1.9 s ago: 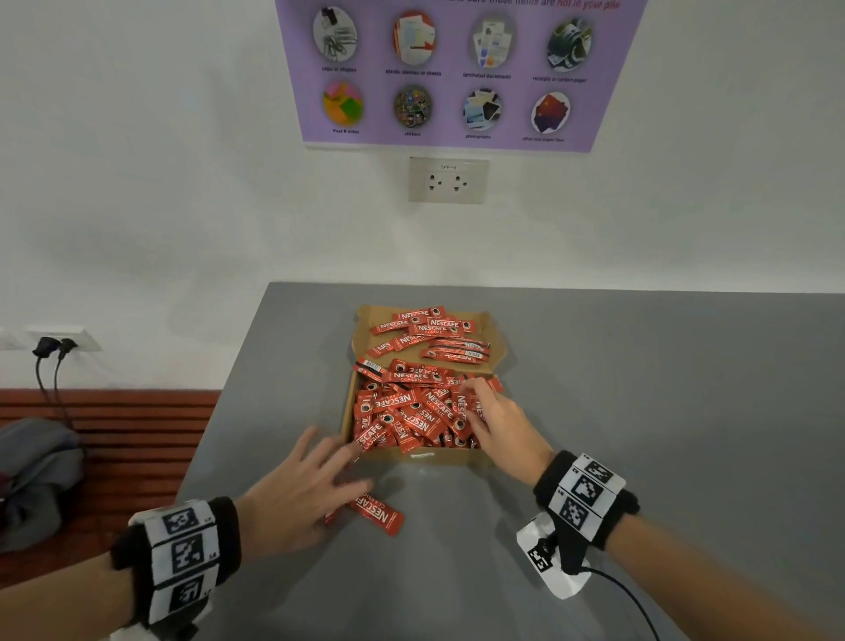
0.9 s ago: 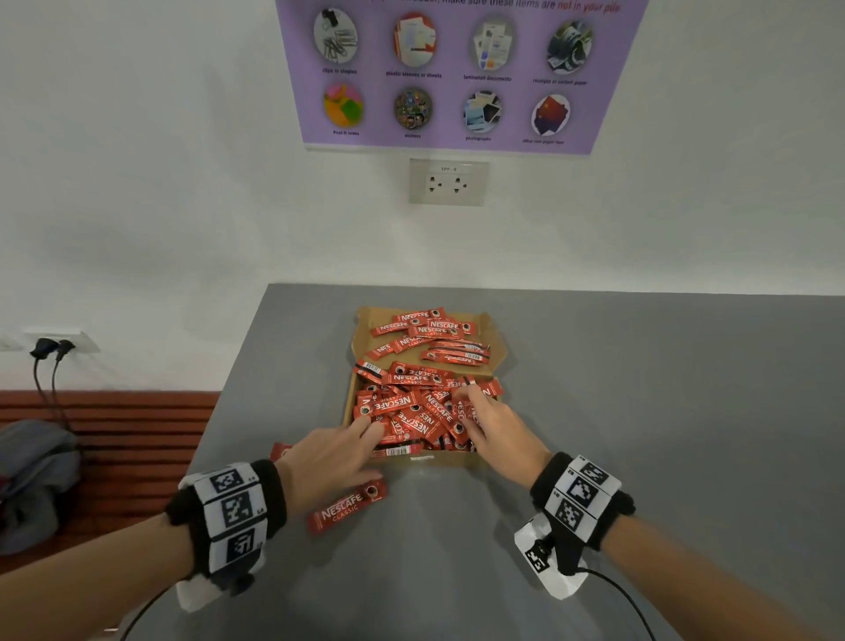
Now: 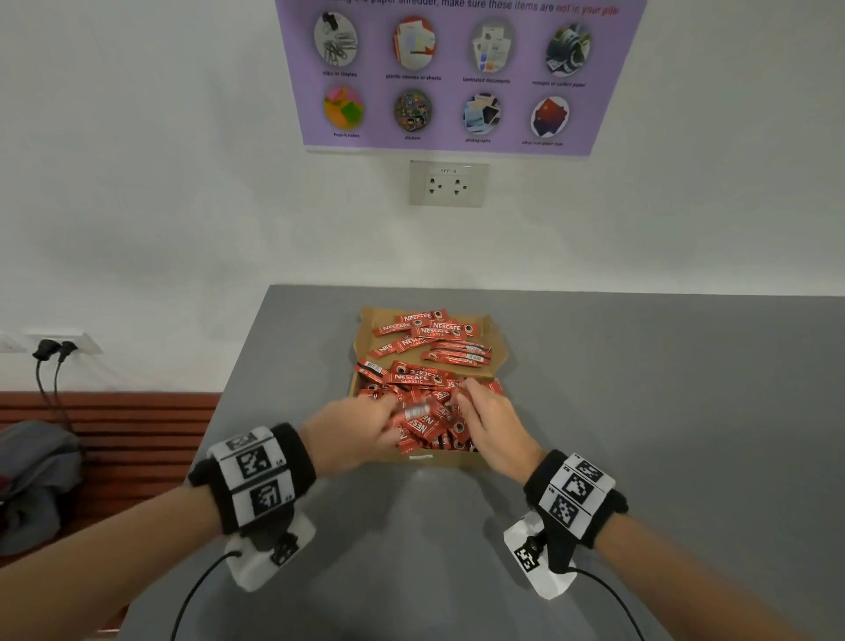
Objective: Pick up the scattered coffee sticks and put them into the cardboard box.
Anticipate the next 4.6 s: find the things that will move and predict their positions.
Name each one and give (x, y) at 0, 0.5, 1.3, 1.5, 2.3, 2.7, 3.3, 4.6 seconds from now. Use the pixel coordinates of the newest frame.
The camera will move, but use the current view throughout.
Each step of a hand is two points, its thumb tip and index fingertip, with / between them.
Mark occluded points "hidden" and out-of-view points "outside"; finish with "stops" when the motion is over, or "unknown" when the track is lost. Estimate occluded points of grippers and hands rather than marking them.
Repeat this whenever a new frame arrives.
red Nescafe coffee stick: (411, 412) (431, 312) hidden hidden hidden hidden hidden hidden
handful of red coffee sticks: hidden hidden hidden hidden hidden (387, 409) (400, 359) (387, 353)
left hand: (403, 424)/(397, 422) (429, 325)/(415, 332) (422, 338)/(415, 326) (403, 323)/(401, 315) (388, 443)/(377, 357) (377, 460)/(354, 360) (381, 452)/(347, 361) (378, 457)/(371, 379)
right hand: (456, 392)/(453, 406) (442, 344)/(441, 341) (451, 330)/(442, 335) (460, 339)/(451, 338) (395, 435)/(405, 377) (387, 428)/(397, 389) (396, 376)/(404, 375) (395, 356)/(403, 343)

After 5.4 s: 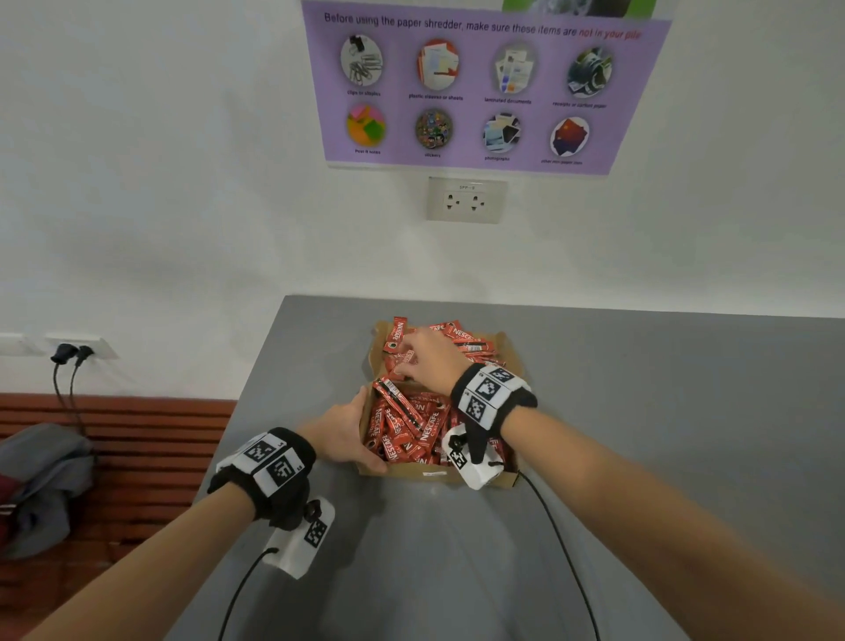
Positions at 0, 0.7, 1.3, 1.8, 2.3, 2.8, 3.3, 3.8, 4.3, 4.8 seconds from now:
handful of red coffee sticks: hidden (381, 418) (393, 377) (418, 349) (418, 352) (421, 350) hidden hidden hidden hidden
left hand: (390, 472)/(376, 390) (389, 471)/(386, 395) (391, 472)/(388, 398) (392, 469)/(390, 397) (392, 472)/(392, 398) (393, 472)/(388, 398) (420, 442)/(413, 401) (434, 459)/(429, 399) (433, 462)/(431, 408) (420, 452)/(422, 399)
right hand: (393, 364)/(399, 356) (377, 444)/(389, 398) (392, 395)/(397, 400) (424, 360)/(431, 354) (428, 360)/(433, 359) (449, 336)/(446, 336) (460, 436)/(488, 413) (433, 444)/(473, 411) (439, 450)/(457, 415) (449, 432)/(458, 397)

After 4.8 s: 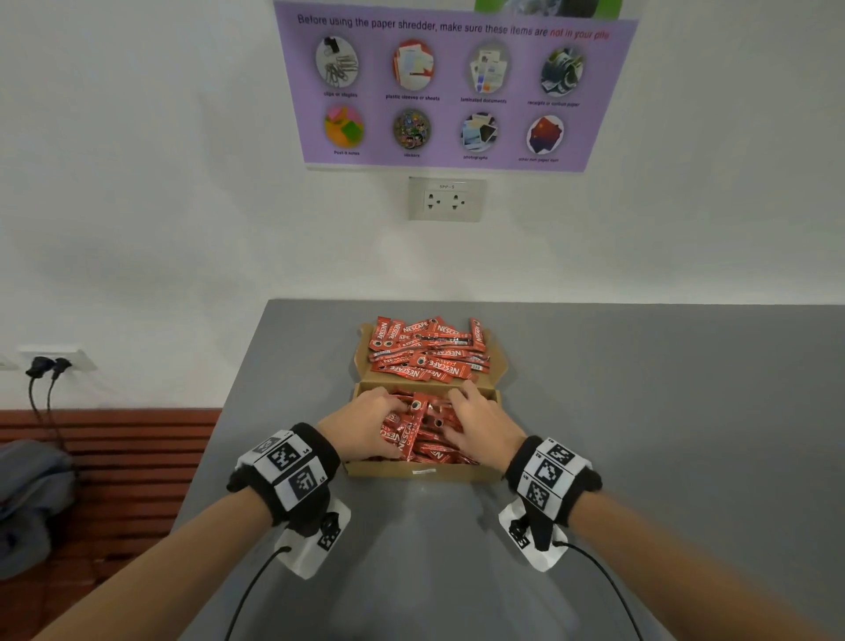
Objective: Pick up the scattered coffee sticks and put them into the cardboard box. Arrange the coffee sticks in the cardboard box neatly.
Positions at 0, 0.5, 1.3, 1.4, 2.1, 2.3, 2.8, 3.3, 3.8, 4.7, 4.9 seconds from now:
large bundle of red coffee sticks: hidden (410, 428) (411, 424) (412, 423) (422, 399) (420, 390) (411, 360) (409, 354) (391, 357) (422, 374) (420, 380)
left hand: (408, 450)/(409, 398) (401, 457)/(398, 394) (402, 457)/(395, 386) (403, 457)/(396, 387) (417, 431)/(405, 373) (444, 430)/(439, 374) (430, 374)/(440, 356) (434, 368)/(443, 349) (406, 350)/(410, 345) (451, 384)/(443, 384) (446, 394)/(441, 377)
right hand: (437, 430)/(445, 395) (425, 462)/(438, 409) (427, 439)/(436, 418) (427, 437)/(435, 418) (452, 397)/(444, 378) (431, 398)/(426, 383) (392, 393)/(420, 335) (402, 400)/(415, 334) (406, 427)/(428, 381) (440, 284)/(448, 271) (412, 294)/(403, 290)

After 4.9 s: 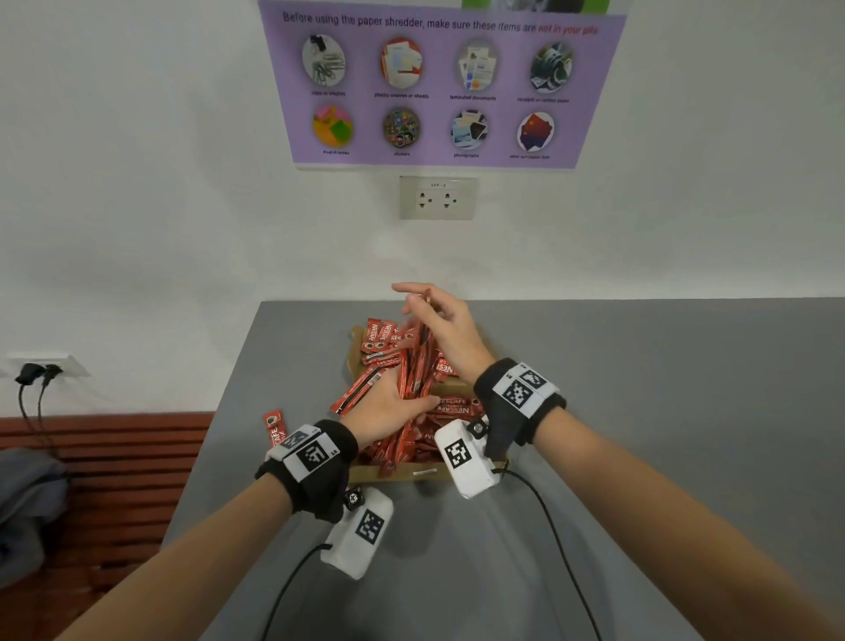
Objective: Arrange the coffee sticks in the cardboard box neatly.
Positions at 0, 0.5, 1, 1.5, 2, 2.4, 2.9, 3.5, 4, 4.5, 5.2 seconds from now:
large bundle of red coffee sticks: (413, 381) (407, 395) (406, 373) (342, 344) (301, 311) (305, 324) (308, 322) (350, 335) (367, 346) (385, 395) (388, 397)
left hand: (440, 394)/(435, 377) (437, 392)/(433, 378) (441, 390)/(440, 353) (369, 334)/(363, 340) (326, 296)/(320, 294) (330, 311)/(323, 308) (332, 306)/(329, 302) (363, 312)/(358, 309) (390, 318)/(365, 313) (433, 375)/(425, 342) (421, 405)/(407, 382)
right hand: (403, 294)/(395, 290) (500, 279)/(486, 270) (424, 320)/(404, 319) (380, 389)/(382, 377) (255, 439)/(265, 439) (238, 447)/(273, 437) (301, 415)/(299, 392) (383, 362)/(384, 346) (387, 343)/(389, 347) (373, 326)/(376, 291) (408, 313)/(406, 321)

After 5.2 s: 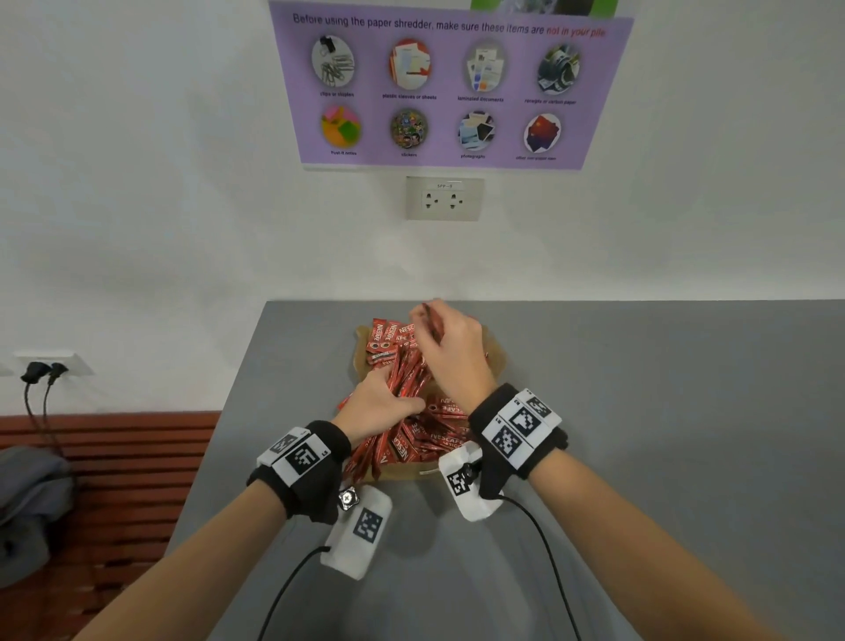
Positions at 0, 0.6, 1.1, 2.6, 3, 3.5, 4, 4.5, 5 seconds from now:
large bundle of red coffee sticks: (395, 397) (396, 388) (369, 361) (382, 371) (392, 387) (378, 390) (391, 393) (380, 393) (380, 393)
left hand: (428, 404)/(414, 382) (434, 382)/(427, 388) (381, 326)/(358, 320) (406, 350)/(408, 339) (425, 390)/(424, 378) (399, 381)/(388, 385) (416, 385)/(403, 378) (409, 377)/(401, 377) (412, 375)/(406, 367)
right hand: (416, 313)/(414, 321) (442, 320)/(432, 313) (371, 420)/(395, 369) (408, 355)/(403, 347) (391, 299)/(375, 278) (462, 394)/(460, 392) (458, 407)/(456, 399) (462, 409)/(460, 411) (426, 459)/(442, 412)

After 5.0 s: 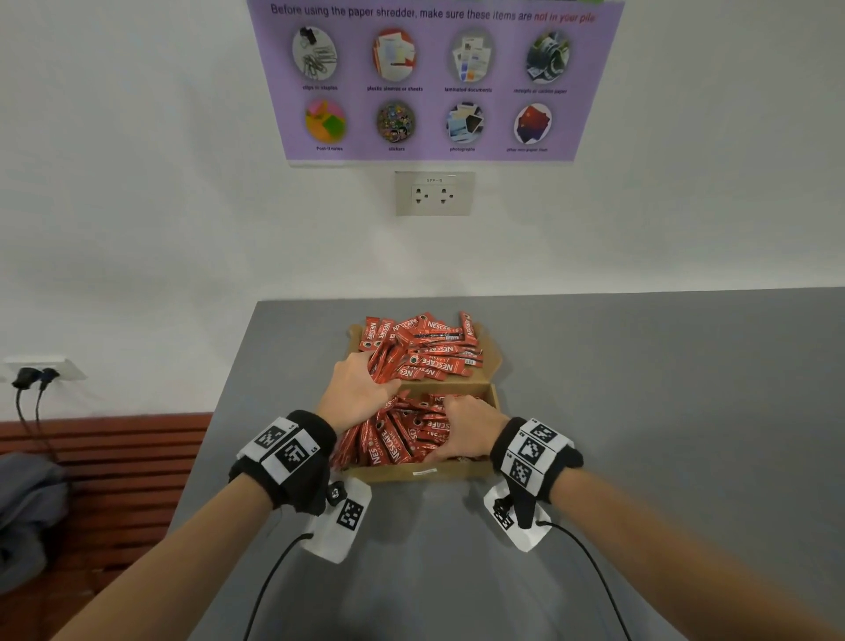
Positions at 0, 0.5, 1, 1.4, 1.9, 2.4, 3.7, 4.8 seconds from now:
large bundle of red coffee sticks: (371, 394) (369, 389) (374, 392) (409, 411) (408, 426) stops
small bunch of red coffee sticks: hidden (423, 431) (433, 416) (443, 429) (450, 436) (450, 430) (450, 394) (451, 400)
left hand: (404, 374)/(398, 367) (400, 371)/(394, 371) (404, 376)/(397, 373) (404, 424)/(423, 409) (392, 442)/(410, 419) (393, 441)/(419, 413) stops
right hand: (421, 459)/(436, 411) (428, 448)/(435, 429) (435, 437)/(444, 431) (449, 458)/(448, 430) (456, 451)/(456, 436) (459, 459)/(451, 422) (452, 402)/(458, 390) (447, 407)/(456, 388)

